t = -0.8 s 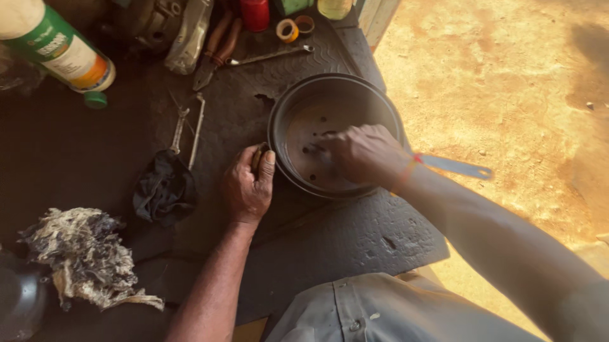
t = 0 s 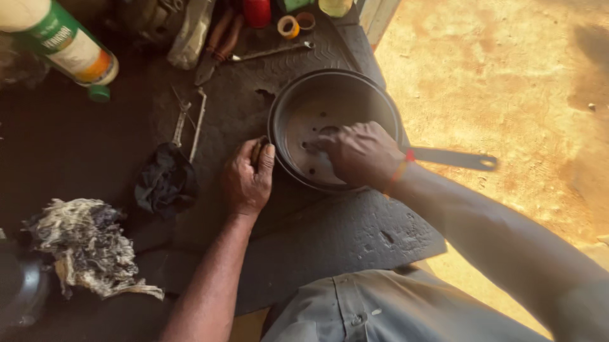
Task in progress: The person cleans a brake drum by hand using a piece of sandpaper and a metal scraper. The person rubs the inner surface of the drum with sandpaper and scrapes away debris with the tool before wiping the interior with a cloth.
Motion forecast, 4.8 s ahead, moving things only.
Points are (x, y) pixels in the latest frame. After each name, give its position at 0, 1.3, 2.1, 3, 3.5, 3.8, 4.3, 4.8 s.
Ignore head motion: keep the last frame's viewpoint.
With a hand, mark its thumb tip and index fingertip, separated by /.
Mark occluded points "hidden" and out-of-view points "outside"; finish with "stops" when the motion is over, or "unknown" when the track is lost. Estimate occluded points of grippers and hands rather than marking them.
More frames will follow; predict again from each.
long flat metal scraper: (419, 154) (418, 156) (428, 169) (418, 157) (413, 162) (389, 139) (398, 152) (401, 163)
folded brown sandpaper piece: (257, 152) (255, 154) (265, 104) (249, 147) (253, 150) (256, 149) stops
left hand: (270, 145)/(263, 140) (270, 146)/(262, 143) (278, 99)/(271, 101) (267, 140)/(258, 139) (267, 142)/(262, 141) stops
right hand: (338, 151)/(314, 143) (325, 143)/(325, 136) (341, 152)/(328, 132) (322, 164)/(317, 164) (318, 162)/(303, 159) (293, 145)/(295, 144) (300, 156)/(295, 153) (304, 166)/(299, 160)

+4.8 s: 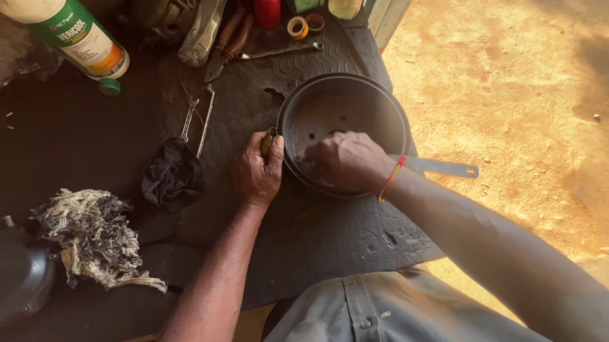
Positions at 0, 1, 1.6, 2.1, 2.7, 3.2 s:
long flat metal scraper: (407, 162) (421, 140) (432, 156) (423, 124) (405, 132) (410, 130)
right hand: (312, 162)/(306, 156) (328, 129)/(334, 121) (337, 155)/(330, 142) (337, 117)/(344, 111) (314, 125)/(323, 117) (324, 115)/(333, 111)

